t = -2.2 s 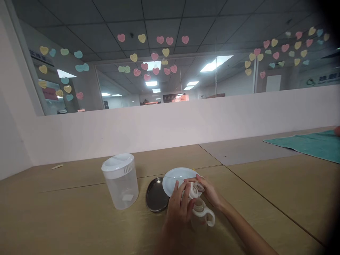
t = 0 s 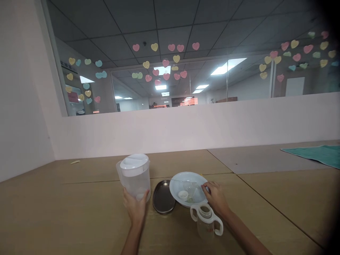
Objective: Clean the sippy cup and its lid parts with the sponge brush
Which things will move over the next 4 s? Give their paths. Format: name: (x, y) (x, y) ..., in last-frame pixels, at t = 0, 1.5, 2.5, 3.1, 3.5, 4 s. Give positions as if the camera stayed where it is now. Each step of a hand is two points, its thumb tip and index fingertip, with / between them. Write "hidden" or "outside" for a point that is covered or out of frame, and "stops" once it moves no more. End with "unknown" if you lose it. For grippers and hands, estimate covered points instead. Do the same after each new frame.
translucent plastic pitcher with white lid: (135, 178) (151, 178) (159, 177) (165, 177) (134, 177) (135, 178)
left hand: (145, 189)/(124, 185) (149, 191)/(141, 180) (159, 196)/(141, 182) (162, 193)/(147, 181) (147, 187)/(123, 187) (146, 189)/(124, 187)
right hand: (203, 185)/(203, 190) (203, 185)/(203, 191) (205, 182)/(203, 184) (205, 183)/(203, 185) (205, 184)/(203, 185) (209, 182)/(206, 183)

